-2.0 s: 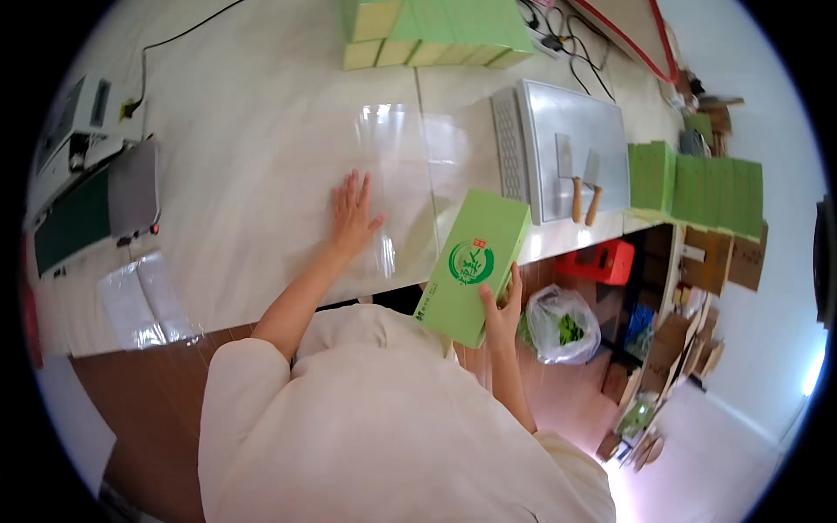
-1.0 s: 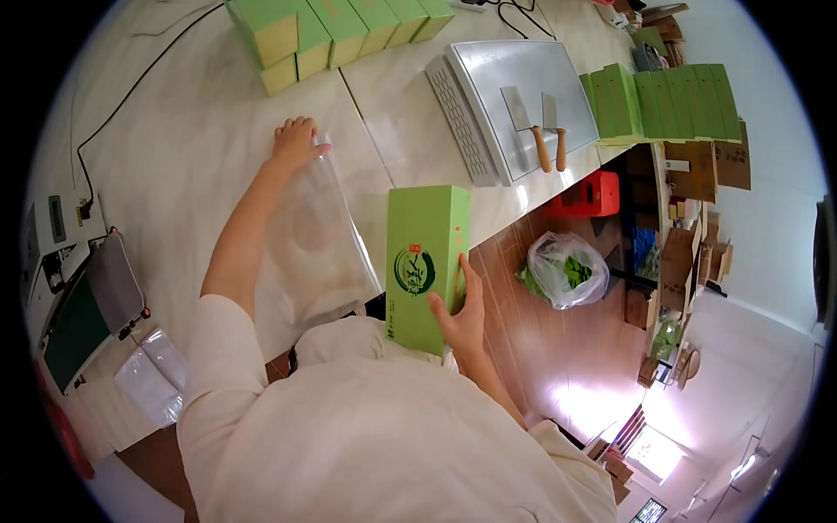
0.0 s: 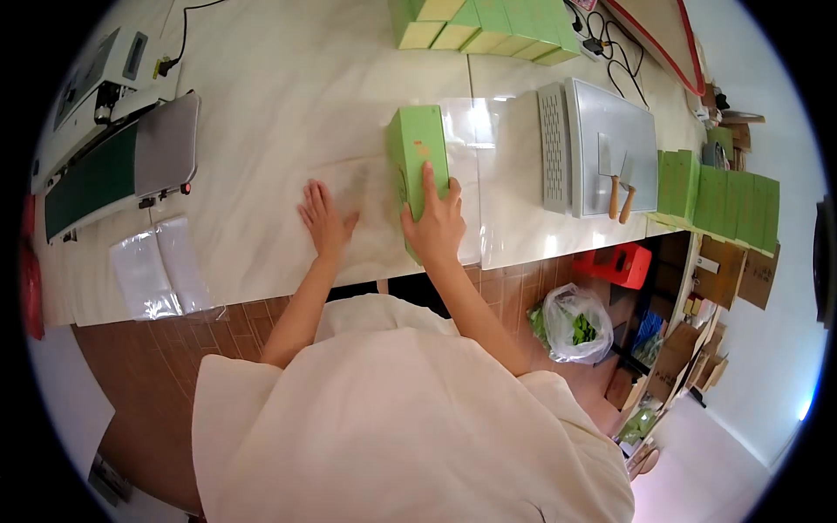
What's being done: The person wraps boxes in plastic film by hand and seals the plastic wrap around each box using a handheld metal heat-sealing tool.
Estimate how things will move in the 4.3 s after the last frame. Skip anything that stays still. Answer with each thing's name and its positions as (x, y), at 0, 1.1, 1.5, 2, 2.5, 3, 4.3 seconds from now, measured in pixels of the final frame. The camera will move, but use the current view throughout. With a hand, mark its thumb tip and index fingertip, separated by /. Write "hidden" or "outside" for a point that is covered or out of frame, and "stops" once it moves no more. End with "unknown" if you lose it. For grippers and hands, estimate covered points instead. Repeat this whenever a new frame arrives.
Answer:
long green box with yellow ends: (420, 170) (423, 183) (423, 183) (423, 183) (423, 183) (423, 183) (544, 166)
clear plastic film sheet: (386, 209) (368, 204) (378, 199) (401, 207) (404, 206) (404, 191) (405, 199)
left hand: (353, 208)/(321, 181) (343, 239)/(347, 242) (369, 225)/(365, 231) (382, 143)/(367, 116) (406, 132)/(375, 109) (396, 63)/(385, 58) (375, 184)/(382, 181)
right hand: (411, 210)/(430, 163) (365, 263)/(372, 227) (368, 271)/(378, 234) (427, 272)/(433, 279) (442, 276)/(445, 286) (443, 273)/(443, 278) (559, 186)/(580, 159)

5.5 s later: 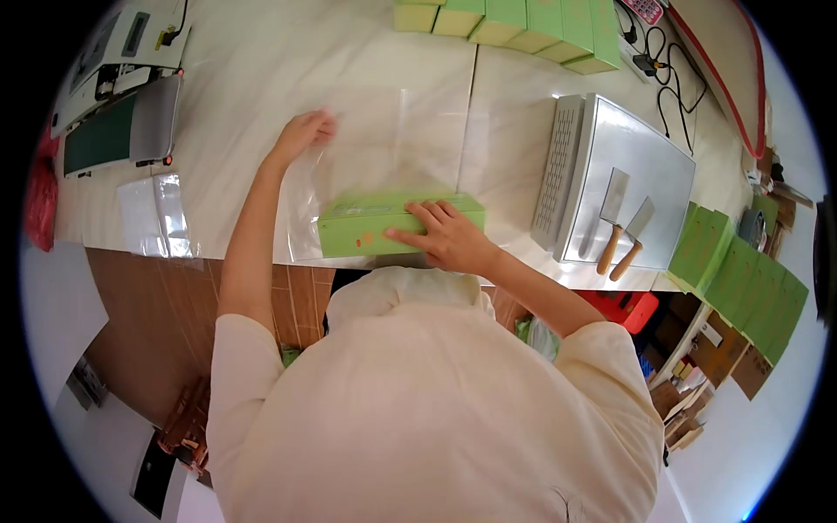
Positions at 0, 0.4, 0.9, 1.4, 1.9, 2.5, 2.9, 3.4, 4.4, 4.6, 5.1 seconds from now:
long green box with yellow ends: (400, 225) (401, 223) (397, 211) (393, 211) (394, 208) (392, 210) stops
clear plastic film sheet: (379, 190) (382, 192) (398, 197) (393, 210) (395, 210) (392, 213) (390, 215) (392, 215) (384, 217) stops
left hand: (328, 111)/(331, 124) (386, 137)/(384, 133) (365, 179)/(379, 165) (369, 213)/(385, 196) (374, 231)/(386, 209) (371, 230)/(385, 210) (372, 231)/(388, 212) (374, 239)/(379, 219) (328, 233)/(322, 213) (323, 234)/(317, 225) (319, 230)/(314, 226)
right hand: (430, 245)/(389, 231) (423, 243)/(390, 230) (418, 231)/(381, 217) (419, 234)/(389, 224) (428, 234)/(429, 207) (480, 203)/(477, 205) (479, 215)/(478, 212) (490, 253)/(492, 253) (429, 229)/(431, 227) (431, 229)/(432, 226) (462, 233)/(468, 230)

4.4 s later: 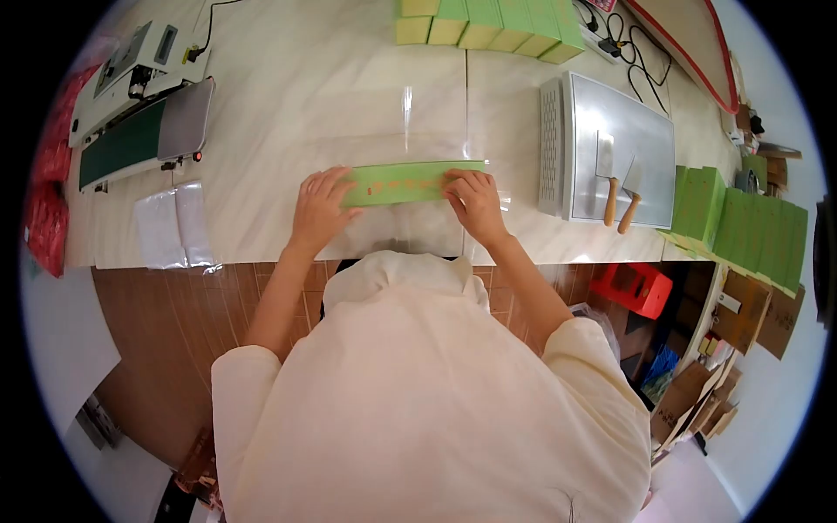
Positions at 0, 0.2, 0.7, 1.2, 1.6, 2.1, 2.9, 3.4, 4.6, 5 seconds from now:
wood-handled metal sealing spatula: (608, 175) (608, 175) (608, 175) (608, 175) (608, 175) (608, 175) (608, 175) (608, 175) (526, 165) (428, 195)
left hand: (356, 204)/(350, 184) (351, 207)/(346, 198) (347, 203)/(342, 199) (346, 192)/(338, 190) (346, 189)/(339, 187) (347, 189)/(339, 187) (286, 183)/(280, 178) (353, 189)/(352, 165) (362, 176)/(361, 164) (364, 177)/(360, 164)
right hand: (448, 194)/(450, 190) (449, 194)/(450, 189) (477, 195)/(482, 189) (475, 184)/(481, 180) (474, 182)/(480, 178) (495, 172)/(497, 168) (386, 208)/(366, 179) (387, 205)/(368, 178) (535, 176)/(534, 169) (448, 194)/(447, 190)

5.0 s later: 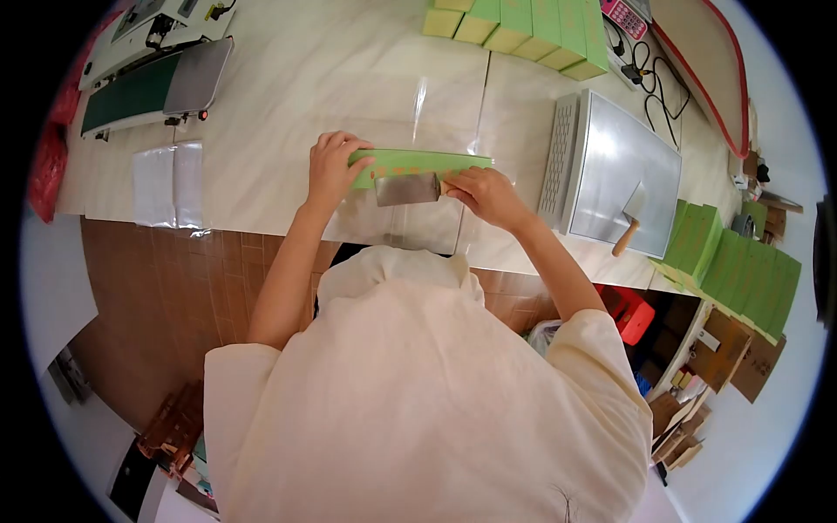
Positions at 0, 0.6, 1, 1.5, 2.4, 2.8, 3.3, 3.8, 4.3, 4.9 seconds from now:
wood-handled metal sealing spatula: (432, 188) (446, 149) (435, 183) (469, 196) (498, 197) (391, 196) (376, 159) (406, 148) (388, 206) (403, 209)
left hand: (369, 161)/(367, 147) (370, 160)/(367, 148) (371, 160)/(368, 148) (371, 161)/(368, 148) (360, 160)/(354, 145) (317, 167)/(324, 173) (322, 158)/(327, 168) stops
right hand: (452, 191)/(451, 187) (464, 159)/(466, 150) (437, 208)/(445, 204) (462, 216)/(472, 223) (496, 208)/(502, 212) (417, 205)/(416, 197) (401, 168)/(404, 163) (425, 164)/(428, 161) (401, 229)/(408, 222) (410, 230)/(419, 231)

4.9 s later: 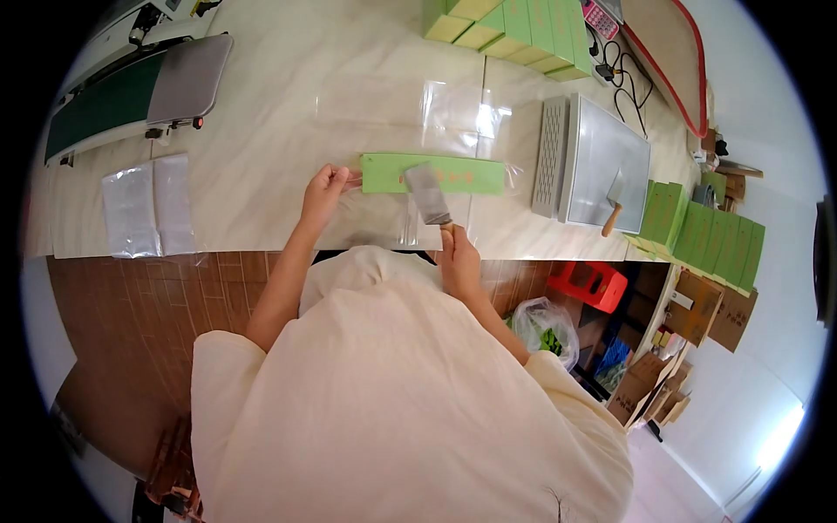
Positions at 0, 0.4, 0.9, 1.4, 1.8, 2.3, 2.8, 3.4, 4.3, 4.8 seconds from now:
long green box with yellow ends: (433, 174) (433, 174) (433, 174) (433, 174) (431, 178) (421, 170) (424, 154) (452, 156) (443, 153) (443, 150)
clear plastic film sheet: (433, 174) (431, 173) (432, 176) (413, 178) (465, 176) (442, 171) (474, 157) (533, 167) (503, 159) (494, 154)
wood-handled metal sealing spatula: (437, 213) (389, 197) (442, 142) (592, 177) (599, 177) stops
wood-handled metal sealing spatula: (615, 203) (615, 203) (615, 203) (615, 203) (615, 203) (615, 203) (615, 203) (615, 202) (570, 216) (555, 203)
left hand: (344, 166)/(347, 178) (342, 166)/(350, 178) (339, 163)/(349, 170) (321, 156)/(330, 163) (296, 183)/(290, 184) (320, 163)/(353, 146) (442, 136)/(430, 104) (542, 181)/(534, 172) (507, 161)/(500, 157) (479, 188)/(480, 180)
right hand: (444, 232)/(448, 232) (387, 219)/(400, 222) (440, 166)/(445, 166) (594, 182)/(587, 187) (508, 180)/(527, 151) (456, 195)/(479, 151) (484, 194)/(514, 156) (609, 209)/(612, 215) (580, 233)/(586, 227) (564, 220)/(572, 219)

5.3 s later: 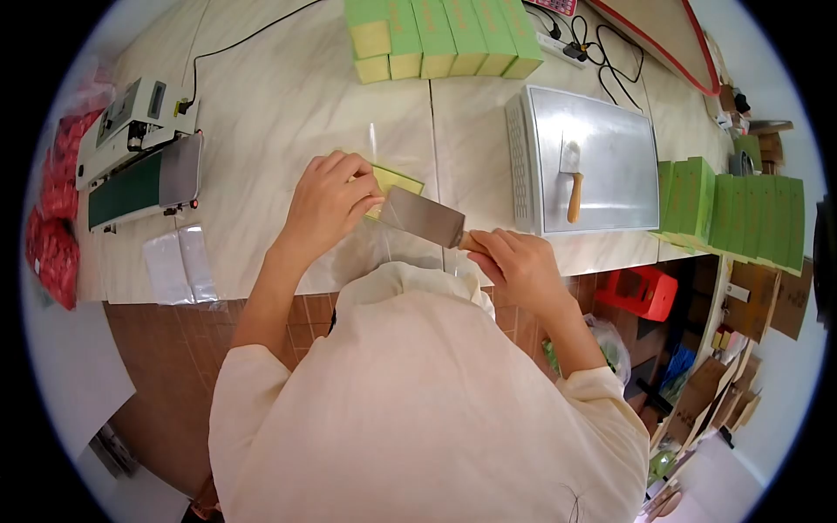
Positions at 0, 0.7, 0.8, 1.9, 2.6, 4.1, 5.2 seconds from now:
long green box with yellow ends: (382, 192) (382, 193) (382, 193) (378, 208) (372, 203) (420, 188) (365, 188)
clear plastic film sheet: (382, 192) (383, 190) (383, 188) (382, 197) (381, 201) (423, 194) (383, 189)
wood-handled metal sealing spatula: (451, 231) (446, 233) (447, 228) (438, 203) (438, 207) (606, 206) (606, 206)
left hand: (375, 199)/(368, 197) (374, 186)/(370, 181) (380, 183)/(376, 176) (399, 173)/(408, 152) (380, 195)/(383, 184) (351, 171)/(369, 147) (417, 209)/(401, 209)
right hand: (471, 253)/(478, 243) (469, 252)/(475, 243) (473, 249)/(476, 234) (461, 221)/(468, 217) (459, 221)/(470, 222) (430, 233)/(471, 184) (563, 184)/(568, 187)

